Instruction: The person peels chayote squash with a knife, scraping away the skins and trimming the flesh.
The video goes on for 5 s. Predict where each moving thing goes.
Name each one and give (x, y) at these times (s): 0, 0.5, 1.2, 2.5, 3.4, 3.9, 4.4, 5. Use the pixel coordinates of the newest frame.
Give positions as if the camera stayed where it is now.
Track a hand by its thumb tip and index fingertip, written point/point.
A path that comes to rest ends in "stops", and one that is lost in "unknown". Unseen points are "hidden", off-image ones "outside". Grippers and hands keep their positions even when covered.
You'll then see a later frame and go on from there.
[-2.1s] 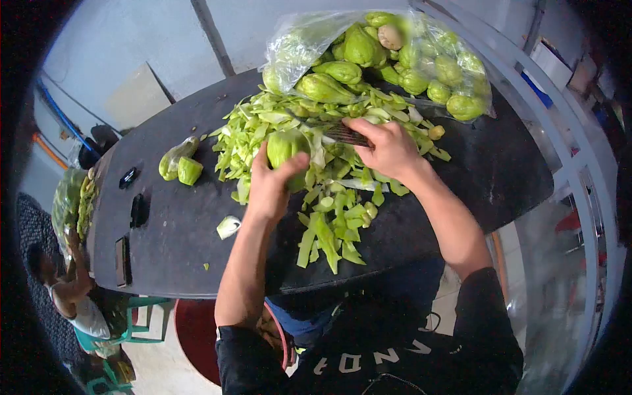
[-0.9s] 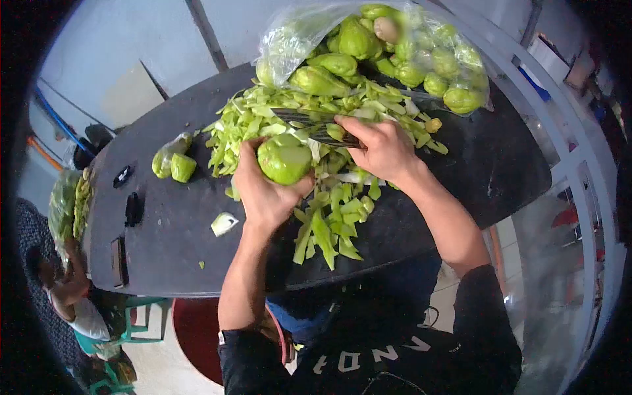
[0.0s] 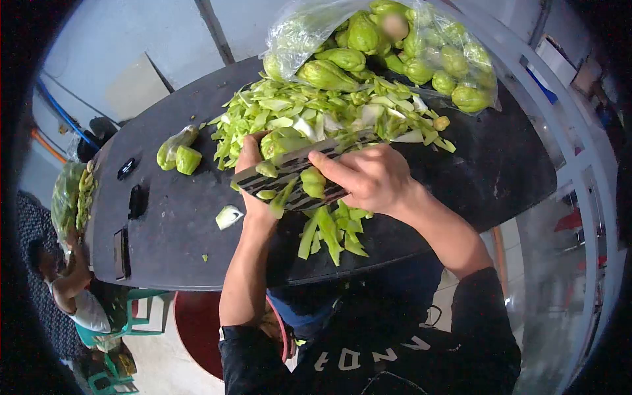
green chayote squash: (284, 150) (285, 150) (277, 147) (285, 130) (288, 171) stops
cleaver knife with striped blade: (294, 179) (297, 177) (305, 157) (347, 85) (357, 103) (361, 95) (358, 114) (419, 113)
left hand: (299, 159)/(271, 135) (303, 159)/(273, 134) (303, 157)/(269, 126) (262, 109)/(287, 107) (336, 148)/(371, 113) (314, 126)/(338, 80) (310, 122)/(358, 86) (394, 113)/(425, 104)
right hand: (351, 184)/(316, 155) (342, 181)/(321, 157) (347, 171)/(330, 137) (373, 115)/(377, 93) (372, 126)/(385, 107) (377, 122)/(392, 106) (368, 133)/(368, 125) (358, 145)/(364, 139)

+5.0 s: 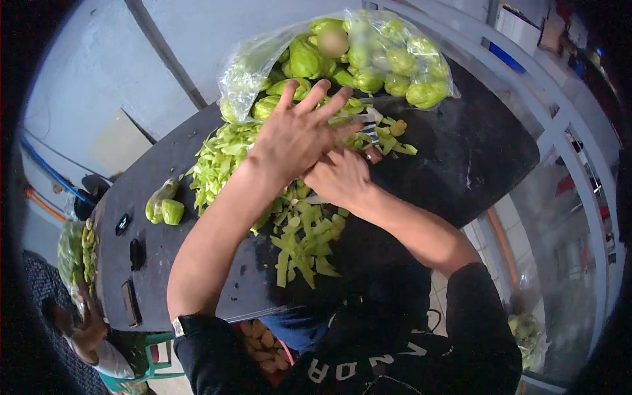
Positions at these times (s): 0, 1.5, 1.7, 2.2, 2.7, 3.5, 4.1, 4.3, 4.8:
green chayote squash: (248, 213) (248, 213) (248, 213) (248, 198) (241, 189) (229, 172) (234, 189) (238, 190) (215, 182)
cleaver knife with striped blade: (361, 128) (300, 134) (296, 139) (284, 138) (235, 187) (255, 187) (264, 175) (270, 160) (256, 189)
left hand: (329, 138)/(359, 121) (237, 172)/(231, 145) (244, 190)/(235, 166) (248, 177)/(249, 172) (211, 158)/(237, 142) (214, 165)/(237, 153) (204, 171)/(223, 154) (220, 171)/(235, 154) (187, 179)/(216, 158)
right hand: (308, 175)/(312, 168) (324, 152)/(325, 139) (318, 157)/(321, 144) (305, 161)/(310, 143) (269, 179)/(248, 168) (289, 189)/(278, 172) (299, 175)/(283, 159) (303, 166)/(290, 150) (287, 191)/(276, 170)

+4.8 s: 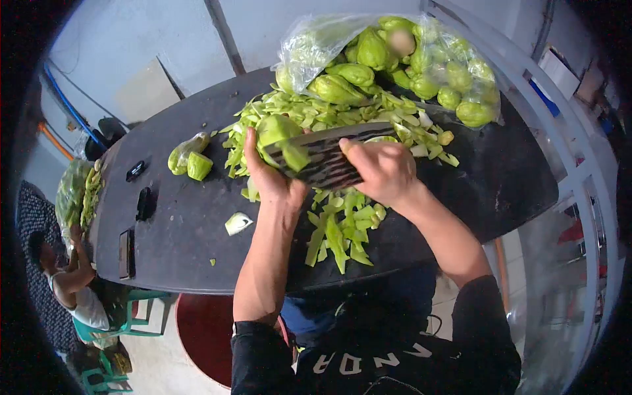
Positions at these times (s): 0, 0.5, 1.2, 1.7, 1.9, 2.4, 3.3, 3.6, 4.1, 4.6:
green chayote squash: (280, 139) (285, 146) (286, 138) (314, 160) (311, 156) (311, 157) (285, 145) (285, 143) (289, 157) (302, 162)
cleaver knife with striped blade: (318, 158) (307, 176) (319, 161) (337, 135) (342, 130) (341, 132) (317, 170) (315, 175) (328, 146) (337, 138)
left hand: (244, 129)/(280, 116) (250, 146)/(284, 125) (258, 148)/(285, 117) (295, 159)/(320, 122) (285, 154)/(320, 127) (284, 152)/(317, 123) (255, 141)/(289, 127) (255, 144)/(285, 126) (263, 153)/(293, 120) (278, 159)/(306, 123)
right hand: (348, 168)/(347, 144) (344, 173)/(336, 156) (340, 179)/(347, 148) (364, 152)/(365, 134) (372, 148)/(365, 129) (369, 149)/(365, 131) (345, 176)/(341, 155) (341, 184)/(341, 158) (355, 162)/(356, 140) (361, 156)/(364, 139)

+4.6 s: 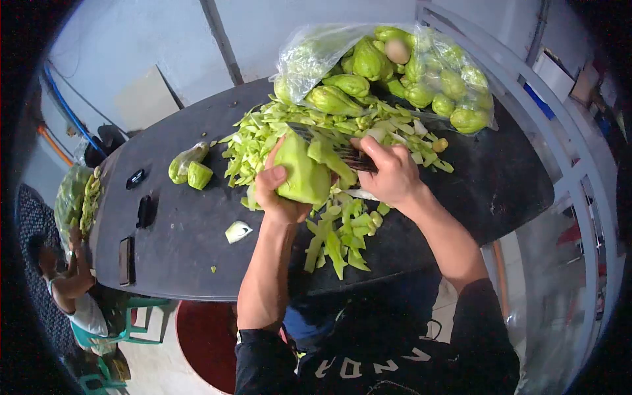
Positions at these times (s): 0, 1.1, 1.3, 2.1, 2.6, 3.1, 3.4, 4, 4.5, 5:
green chayote squash: (300, 171) (288, 153) (289, 153) (281, 154) (296, 165) (276, 149) (289, 149) (286, 145) (296, 158) (288, 149)
cleaver knife with striped blade: (334, 148) (310, 176) (311, 175) (321, 165) (331, 147) (315, 171) (310, 177) (315, 172) (337, 139) (312, 174)
left hand: (278, 169)/(303, 134) (258, 145)/(291, 134) (260, 147)/(290, 134) (258, 146)/(289, 126) (268, 153)/(304, 129) (246, 143)/(279, 126) (260, 145)/(294, 130) (260, 147)/(293, 130) (265, 145)/(303, 126) (257, 144)/(290, 129)
right hand: (356, 164)/(359, 149) (343, 176)/(335, 162) (342, 181)/(332, 158) (350, 179)/(343, 152) (355, 165)/(355, 143) (344, 182)/(338, 158) (345, 177)/(335, 161) (343, 186)/(339, 158) (363, 161)/(360, 142) (345, 185)/(338, 158)

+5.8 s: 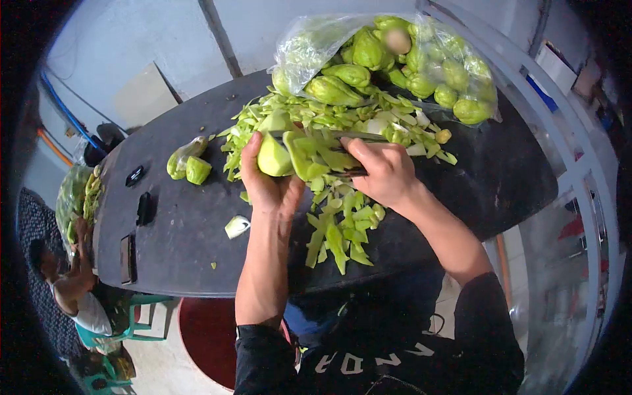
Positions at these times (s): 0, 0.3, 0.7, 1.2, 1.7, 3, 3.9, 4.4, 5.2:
cleaver knife with striped blade: (320, 153) (328, 136) (325, 137) (319, 150) (321, 156) (337, 131) (314, 155) (323, 147) (312, 168)
left hand: (250, 135)/(281, 117) (261, 136)/(292, 116) (245, 135)/(272, 122) (251, 133)/(281, 120) (251, 133)/(280, 119) (261, 134)/(300, 122) (254, 138)/(282, 121) (254, 141)/(287, 120) (247, 138)/(278, 123)
right hand: (347, 166)/(351, 150) (358, 156)/(353, 136) (356, 157)/(355, 135) (349, 167)/(347, 145) (350, 168)/(350, 148) (360, 152)/(361, 134) (348, 172)/(340, 149) (356, 166)/(351, 146) (346, 177)/(340, 157)

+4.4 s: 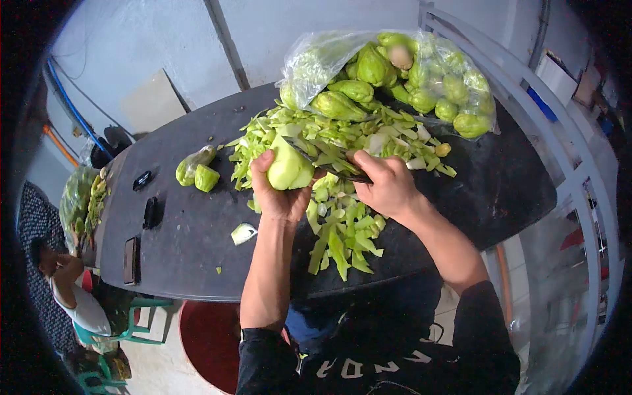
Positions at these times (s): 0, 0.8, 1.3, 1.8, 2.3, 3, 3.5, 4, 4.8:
green chayote squash: (289, 165) (283, 156) (284, 158) (287, 161) (280, 155) (285, 153) stops
cleaver knife with striped blade: (328, 159) (317, 179) (324, 169) (331, 159) (326, 152) (320, 174) (325, 167) (331, 164) (347, 149)
left hand: (264, 152)/(295, 133) (257, 149)/(286, 136) (260, 147)/(291, 136) (262, 149)/(287, 133) (250, 144)/(282, 131) (256, 152)/(295, 134) (256, 151)/(293, 132) (258, 156)/(290, 134) (256, 157)/(304, 134)
right hand: (358, 177)/(354, 159) (349, 187)/(343, 169) (348, 181)/(349, 163) (354, 176)/(354, 160) (351, 175)/(352, 157) (351, 182)/(343, 160) (345, 185)/(350, 162) (352, 180)/(353, 163) (367, 162)/(366, 151)

